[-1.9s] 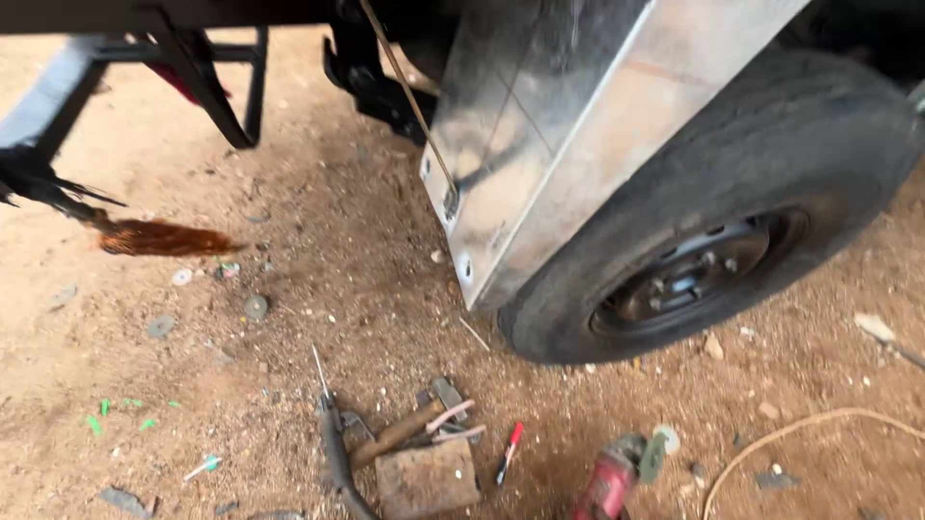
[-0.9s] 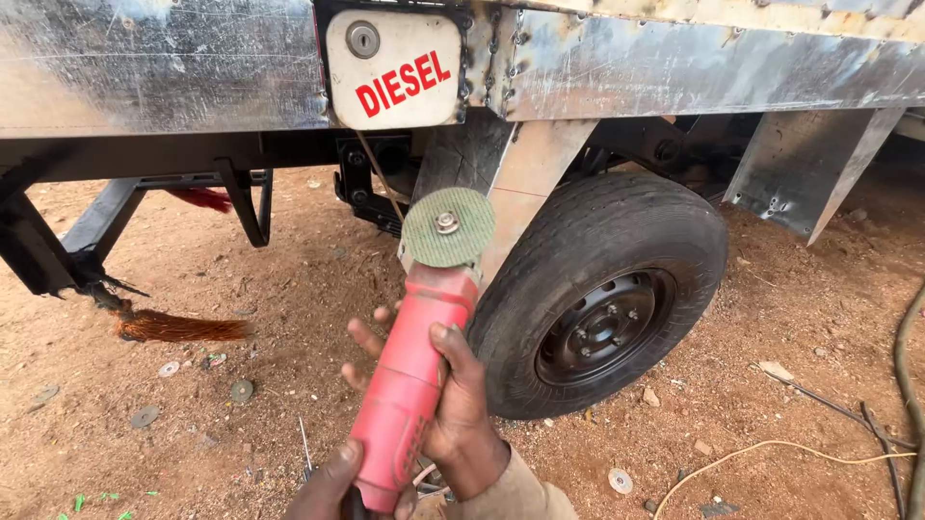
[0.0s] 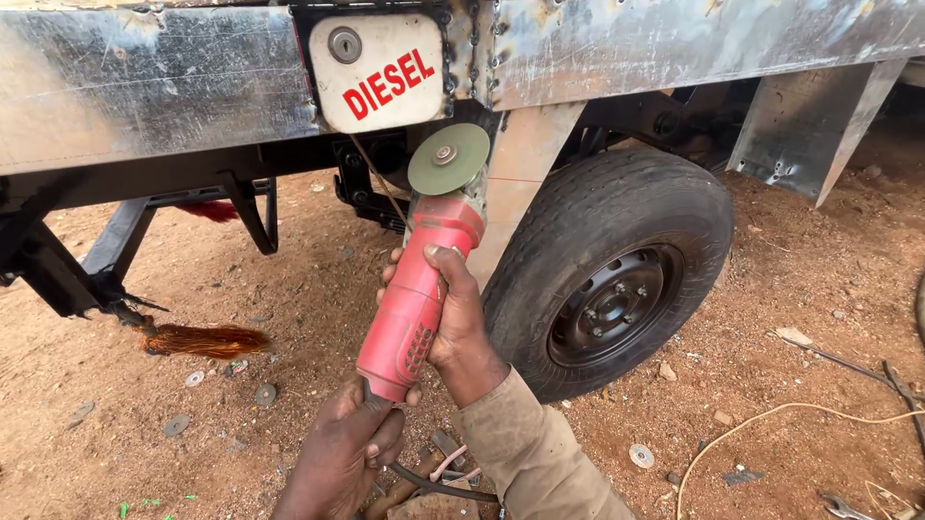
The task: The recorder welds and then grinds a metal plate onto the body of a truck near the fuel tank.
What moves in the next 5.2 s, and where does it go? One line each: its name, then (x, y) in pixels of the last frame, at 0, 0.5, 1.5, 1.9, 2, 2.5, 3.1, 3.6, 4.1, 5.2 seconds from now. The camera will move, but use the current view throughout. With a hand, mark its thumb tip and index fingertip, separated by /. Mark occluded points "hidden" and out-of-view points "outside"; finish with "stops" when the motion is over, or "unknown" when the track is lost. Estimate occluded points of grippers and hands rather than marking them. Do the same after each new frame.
red angle grinder: (426, 274) (429, 270) (428, 269) (429, 269) (430, 268) (435, 264) (430, 257) (427, 254) (426, 250) (432, 254)
left hand: (393, 392)/(404, 376) (398, 387)/(411, 380) (398, 385)/(410, 371) (401, 385)/(414, 370) (402, 384)/(415, 370) (404, 378)/(418, 365) (397, 371)/(411, 359) (396, 369)/(411, 362) (394, 366)/(407, 353) (414, 367)/(425, 353)
right hand: (432, 252)/(402, 253) (435, 245)/(401, 248) (436, 244)/(403, 250) (437, 244)/(405, 250) (437, 243)/(407, 249) (440, 239)/(408, 246) (437, 232)/(406, 239) (432, 231)/(401, 238) (430, 227)/(401, 234) (429, 233)/(412, 236)

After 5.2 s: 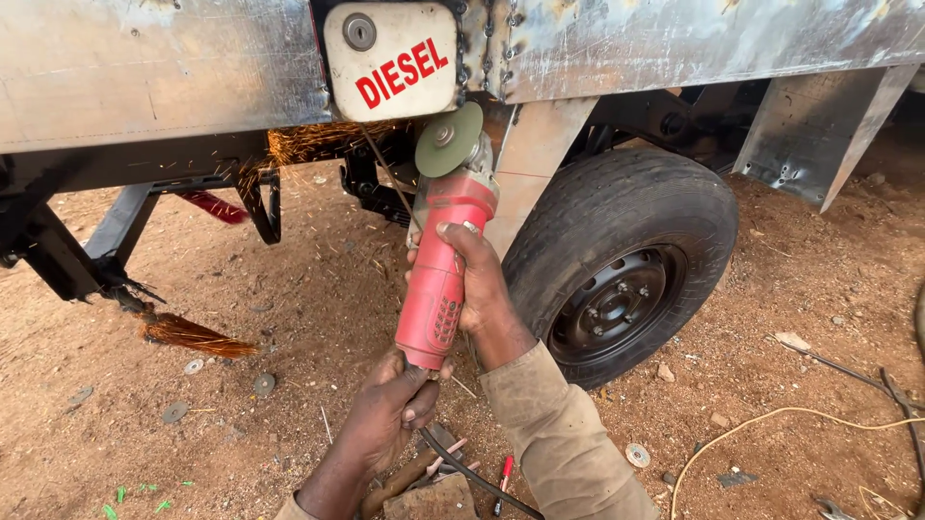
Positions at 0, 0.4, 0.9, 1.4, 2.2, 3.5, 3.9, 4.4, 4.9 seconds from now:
red angle grinder: (447, 248) (452, 245) (458, 241) (459, 238) (470, 235) (290, 384) (198, 375) (413, 319) (490, 254)
left hand: (425, 363)/(436, 349) (434, 357)/(446, 346) (431, 348)/(445, 345) (438, 352)/(447, 346) (448, 348)/(462, 336) (248, 464)/(260, 442) outside/(154, 467) (443, 432)/(424, 381) (542, 342)/(530, 301)
right hand: (445, 227)/(425, 229) (452, 224)/(435, 227) (458, 218)/(437, 225) (469, 211)/(434, 218) (464, 211)/(450, 217) (300, 353)/(270, 368) (209, 348)/(196, 343) (392, 328)/(394, 316) (475, 250)/(473, 232)

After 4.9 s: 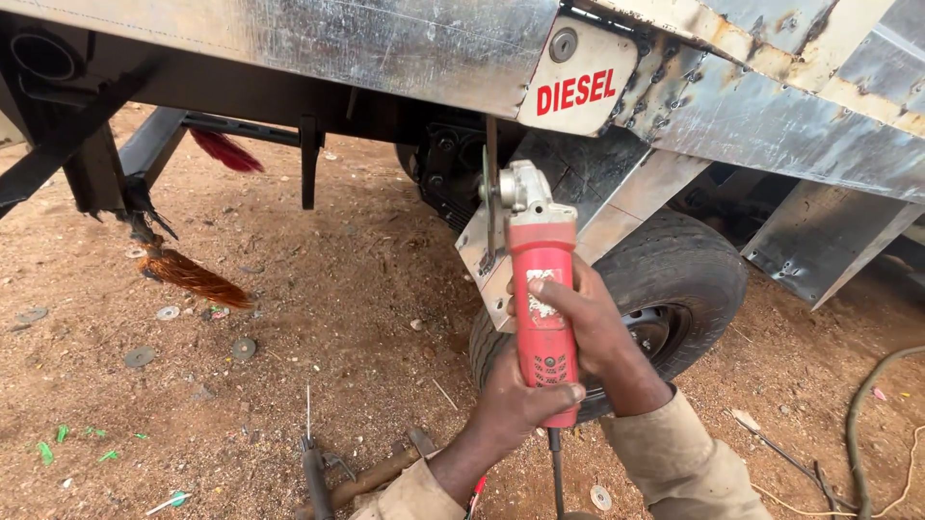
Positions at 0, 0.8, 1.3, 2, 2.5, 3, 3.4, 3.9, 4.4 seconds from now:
red angle grinder: (542, 289) (446, 309) (426, 240) (428, 234) (431, 233) (435, 233) (433, 234) (442, 238) (466, 244)
left hand: (577, 389)/(566, 343) (438, 414)/(385, 332) (419, 361)/(356, 255) (417, 356)/(359, 246) (414, 361)/(367, 245) (424, 354)/(374, 245) (429, 347)/(377, 244) (434, 353)/(383, 252) (463, 353)/(429, 267)
right hand: (536, 283)/(527, 263) (463, 292)/(428, 284) (456, 221)/(390, 215) (463, 217)/(399, 210) (464, 217)/(400, 211) (466, 217)/(404, 211) (461, 217)/(399, 210) (469, 217)/(412, 215) (485, 221)/(424, 225)

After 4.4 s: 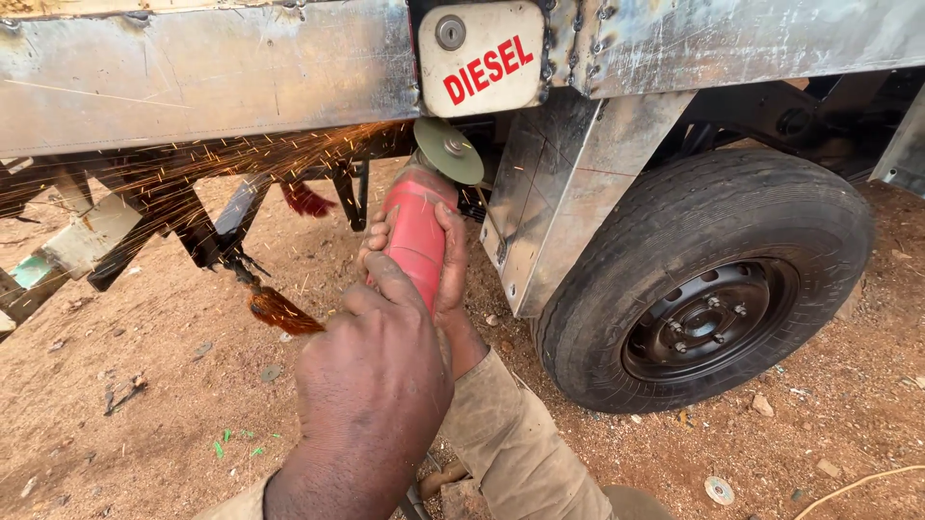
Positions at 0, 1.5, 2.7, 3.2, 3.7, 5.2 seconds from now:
red angle grinder: (418, 228) (378, 258) (390, 219) (392, 220) (385, 225) (473, 250)
left hand: (412, 329)/(362, 254) (401, 351)/(317, 291) (377, 317)/(359, 237) (398, 322)/(350, 236) (398, 328)/(328, 234) (493, 352)/(473, 287)
right hand: (449, 203)/(393, 218) (401, 230)/(349, 245) (425, 202)/(356, 203) (423, 197)/(360, 204) (407, 194)/(365, 198) (455, 251)/(465, 235)

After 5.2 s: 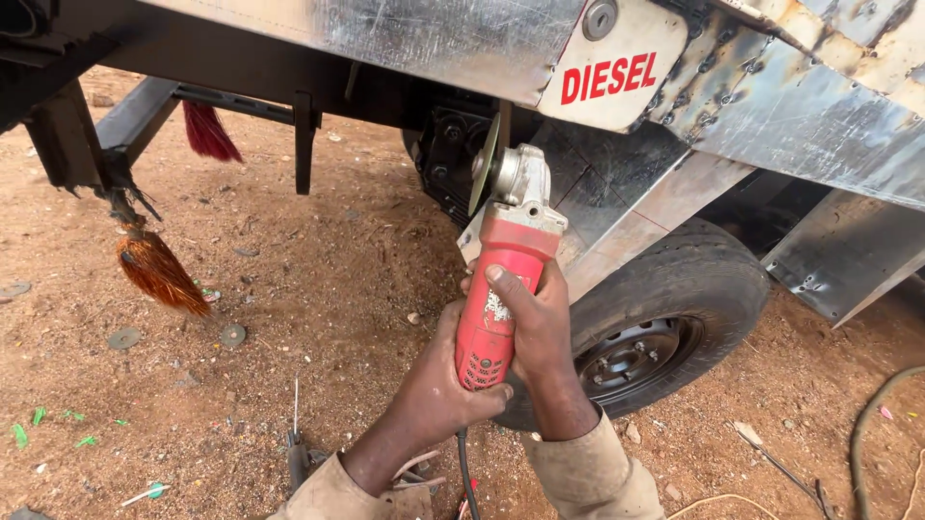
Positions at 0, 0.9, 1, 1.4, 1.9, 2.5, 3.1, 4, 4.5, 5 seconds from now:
red angle grinder: (504, 270) (491, 256) (488, 254) (497, 265) (511, 252) (446, 266) (430, 222) (364, 253) (449, 406) (530, 394)
left hand: (506, 392)/(485, 308) (481, 372)/(474, 281) (479, 373)/(473, 279) (503, 377)/(486, 284) (534, 359)/(505, 278) (434, 361)/(421, 298) (407, 286)/(382, 226) (332, 324)/(304, 260) unknown
right hand: (494, 271)/(494, 250) (473, 244)/(488, 225) (472, 243)/(488, 225) (481, 253)/(495, 231) (498, 241)/(505, 221) (425, 261)/(460, 238) (387, 215)/(469, 212) (344, 258)/(376, 239) (461, 395)/(440, 377) (560, 377)/(544, 349)

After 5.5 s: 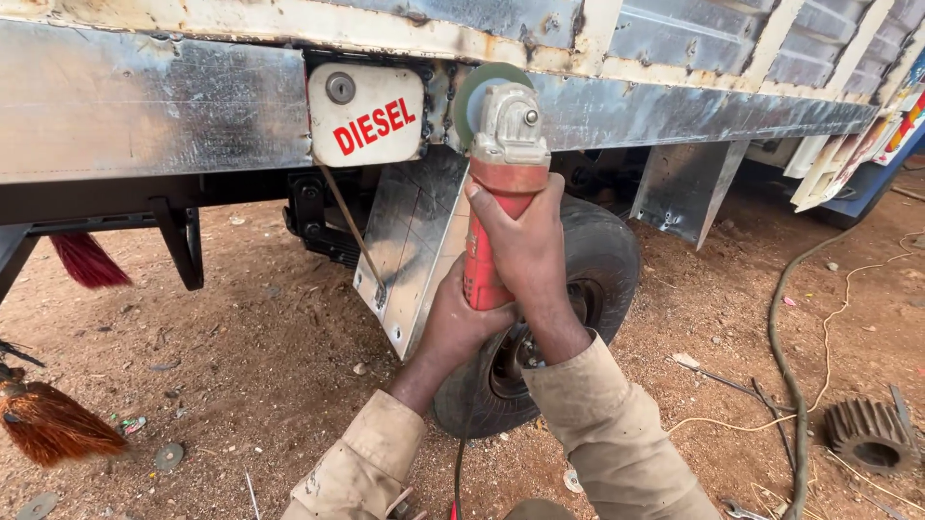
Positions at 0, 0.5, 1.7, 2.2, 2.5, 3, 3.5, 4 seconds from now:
red angle grinder: (500, 199) (503, 218) (489, 237) (480, 218) (475, 216) (468, 216) (488, 203) (481, 254)
left hand: (525, 306)/(505, 253) (526, 319)/(503, 268) (518, 350)/(520, 294) (493, 330)/(515, 283) (491, 321)/(511, 270) (488, 318)/(507, 274) (511, 309)/(498, 280) (503, 351)/(490, 312)
right hand: (472, 189)/(521, 182) (474, 209)/(522, 204) (455, 252)/(518, 223) (448, 237)/(494, 210) (443, 234)/(491, 206) (444, 232)/(477, 201) (480, 222)/(471, 199) (470, 275)/(467, 249)

